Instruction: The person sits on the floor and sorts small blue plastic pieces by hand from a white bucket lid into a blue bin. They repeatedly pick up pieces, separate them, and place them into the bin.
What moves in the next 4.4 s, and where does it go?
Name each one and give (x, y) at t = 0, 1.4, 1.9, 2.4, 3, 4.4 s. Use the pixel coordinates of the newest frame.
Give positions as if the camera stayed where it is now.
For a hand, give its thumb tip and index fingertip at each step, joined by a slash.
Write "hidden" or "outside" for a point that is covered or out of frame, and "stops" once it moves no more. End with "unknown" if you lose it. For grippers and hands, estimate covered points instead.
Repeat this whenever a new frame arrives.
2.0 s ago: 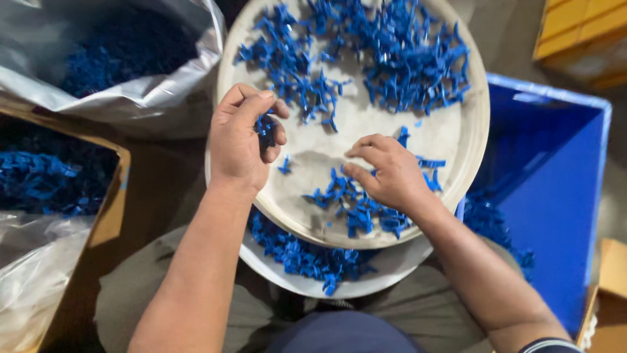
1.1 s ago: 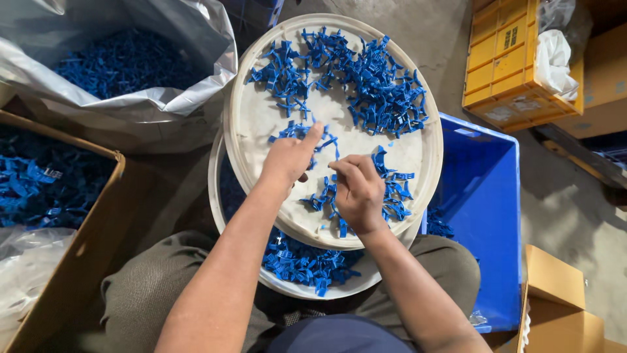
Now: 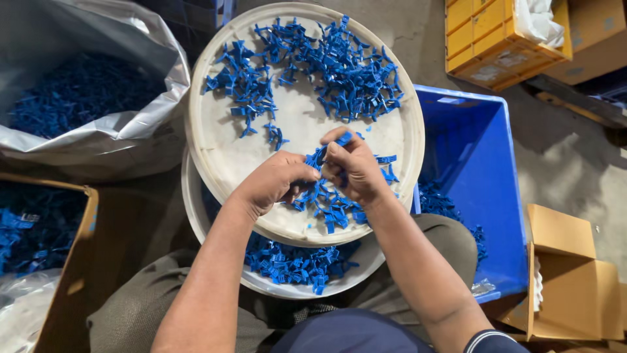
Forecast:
handful of blue plastic pieces: (304, 179) hidden (265, 160) (256, 148) (257, 149) (248, 133)
left hand: (314, 172)/(310, 183) (303, 150)/(303, 166) (272, 119)/(271, 135) (249, 108)/(254, 125) (248, 105)/(259, 130) (245, 97)/(246, 110)
right hand: (332, 144)/(327, 139) (339, 166)/(342, 160) (304, 129)/(307, 119) (285, 165)/(286, 152) (283, 153)/(281, 139) (288, 176)/(287, 165)

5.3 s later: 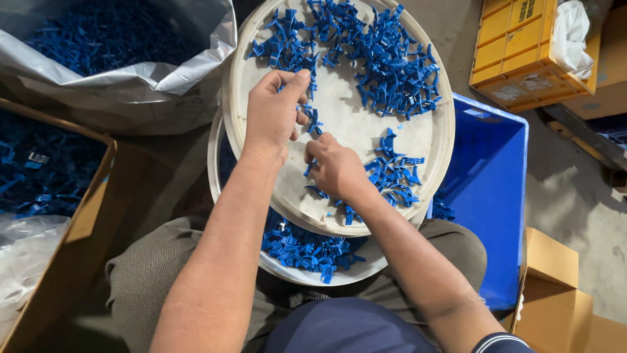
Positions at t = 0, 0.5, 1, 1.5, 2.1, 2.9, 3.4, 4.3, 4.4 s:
handful of blue plastic pieces: (297, 110) (300, 117) (297, 117) (285, 103) (287, 114) (279, 114) (310, 159) (281, 134) (282, 136)
left hand: (307, 73)/(302, 88) (303, 73)/(306, 99) (306, 85)/(302, 92) (280, 61)/(282, 73) (282, 68)/(282, 98) (292, 77)/(286, 81) (328, 151)/(320, 161) (286, 109)/(287, 108) (289, 113)/(290, 104)
right hand: (313, 168)/(310, 160) (330, 133)/(336, 115) (320, 135)/(325, 123) (316, 123)/(324, 110) (324, 130)/(322, 114) (341, 140)/(332, 119) (333, 166)/(343, 121) (327, 163)/(332, 146) (317, 154)/(318, 133)

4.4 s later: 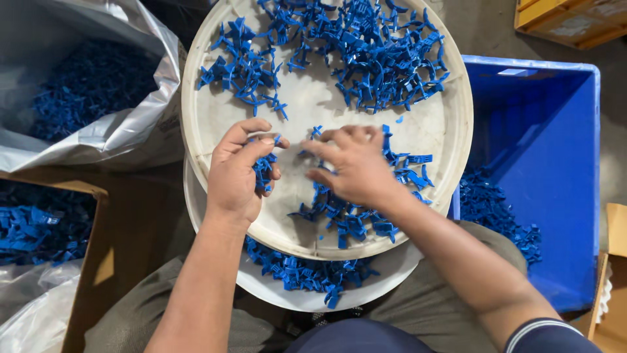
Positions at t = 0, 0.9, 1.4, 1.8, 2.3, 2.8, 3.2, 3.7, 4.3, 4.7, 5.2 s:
handful of blue plastic pieces: (264, 169) (264, 143) (261, 149) (290, 147) (298, 150) (272, 141) (244, 122) (220, 131) hidden hidden hidden
left hand: (267, 143)/(266, 133) (286, 133)/(282, 141) (257, 108)/(262, 108) (303, 117)/(303, 127) (315, 126)/(317, 140) (269, 97)/(277, 109) (222, 77)/(239, 89) (188, 78)/(195, 82) unknown
right hand: (311, 174)/(310, 150) (316, 206)/(319, 196) (309, 133)/(315, 116) (314, 137)/(321, 130) (315, 115)/(316, 106) (343, 121)/(342, 111) (317, 140)/(320, 134) (284, 132)/(286, 107) (392, 162)/(387, 148) (420, 158)/(428, 129) (377, 211)/(375, 148)

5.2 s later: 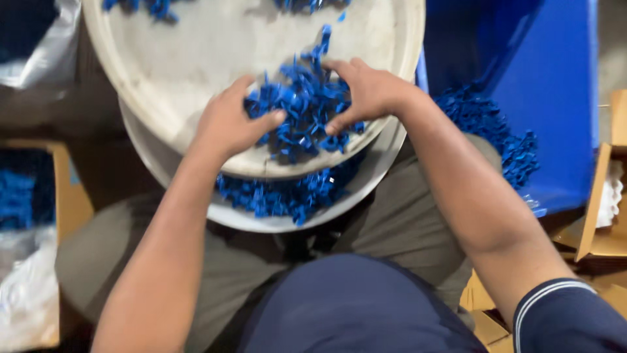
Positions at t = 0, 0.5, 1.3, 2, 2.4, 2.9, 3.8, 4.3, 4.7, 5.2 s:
white bucket lid: (255, 15) (255, 15) (255, 15) (249, 17) (249, 24) (236, 48) (208, 12) outside (222, 35) (220, 42)
pile of blue plastic clips: (299, 108) (281, 134) (278, 195) (266, 186) stops
small clump of blue plastic clips: hidden (273, 54) (273, 54) (273, 54) (273, 54) (273, 54) (273, 54) (247, 66) (279, 120) (292, 144)
left hand: (280, 117)/(251, 77) (286, 117)/(279, 92) (267, 209)/(271, 186) (230, 144)/(221, 133) (223, 137)/(227, 135) (226, 136)/(223, 134) (224, 138)/(221, 133) (222, 140)/(220, 136) (224, 135)/(218, 134) (218, 135)/(215, 133)
right hand: (335, 134)/(326, 65) (295, 157)/(278, 97) (314, 195)/(290, 191) (274, 150)/(297, 92) (243, 143)/(248, 92) (261, 132)/(261, 110) (267, 170)/(268, 142) (237, 94)/(232, 58) (272, 137)/(268, 114) (298, 162)/(280, 147)

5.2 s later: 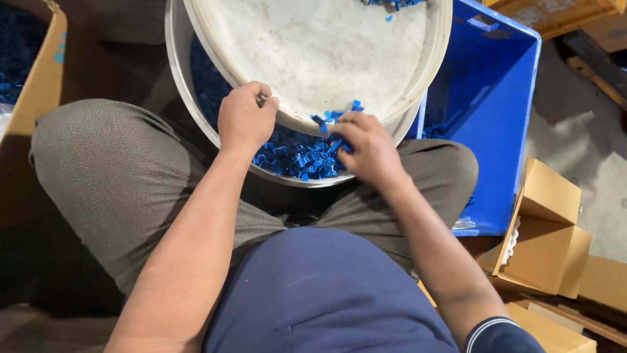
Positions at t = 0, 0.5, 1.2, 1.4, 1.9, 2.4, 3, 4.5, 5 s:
white bucket lid: (316, 22) (318, 19) (321, 41) (322, 45) (320, 44) (314, 25) (321, 18) stops
cluster of blue plastic sprues: outside outside outside outside outside outside outside outside (244, 20)
left hand: (276, 99)/(270, 98) (279, 101)/(272, 99) (278, 102)/(272, 99) (276, 101)/(271, 99) (274, 99)/(267, 97) (273, 99)/(265, 92) (304, 34)/outside (362, 65)/(355, 14) (267, 57)/(258, 28)
right hand: (341, 149)/(334, 131) (348, 126)/(358, 106) (322, 138)/(324, 115) (328, 147)/(327, 128) (293, 200)/(294, 176) (296, 156)/(294, 125) (365, 104)/(362, 89) (363, 118)/(365, 98) (356, 110)/(361, 69)

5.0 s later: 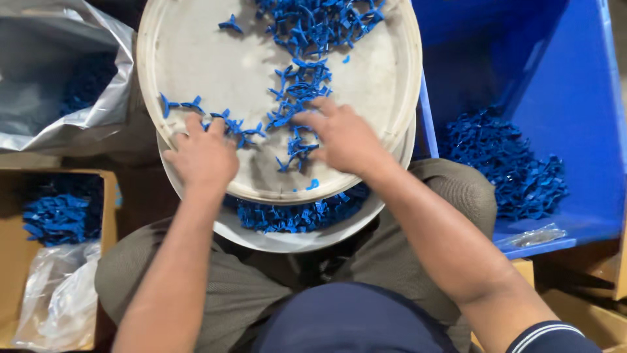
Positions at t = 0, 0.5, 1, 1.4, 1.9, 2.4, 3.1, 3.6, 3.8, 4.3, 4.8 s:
cluster of blue plastic sprues: (214, 122) (202, 149) hidden hidden hidden hidden hidden hidden hidden hidden hidden
handful of blue plastic pieces: hidden hidden (244, 126) (261, 125) (262, 129) (281, 126) (290, 136) (227, 122) (233, 123) (268, 129) (207, 122)
left hand: (230, 146)/(217, 128) (206, 130)/(198, 104) (259, 116)/(253, 104) (277, 118)/(279, 127) (280, 122)/(281, 125) (288, 134)/(279, 136) (296, 138)/(292, 141) (223, 102)/(222, 105) (235, 109)/(233, 100) (285, 131)/(281, 142) (192, 88)/(203, 104)
right hand: (309, 160)/(297, 123) (318, 138)/(317, 130) (300, 128)/(293, 128) (294, 167)/(287, 146) (341, 116)/(348, 112) (303, 123)/(317, 114) (295, 132)/(310, 127) (292, 154)/(292, 144) (286, 161)/(276, 158) (275, 127)/(272, 114) (286, 147)/(292, 137)

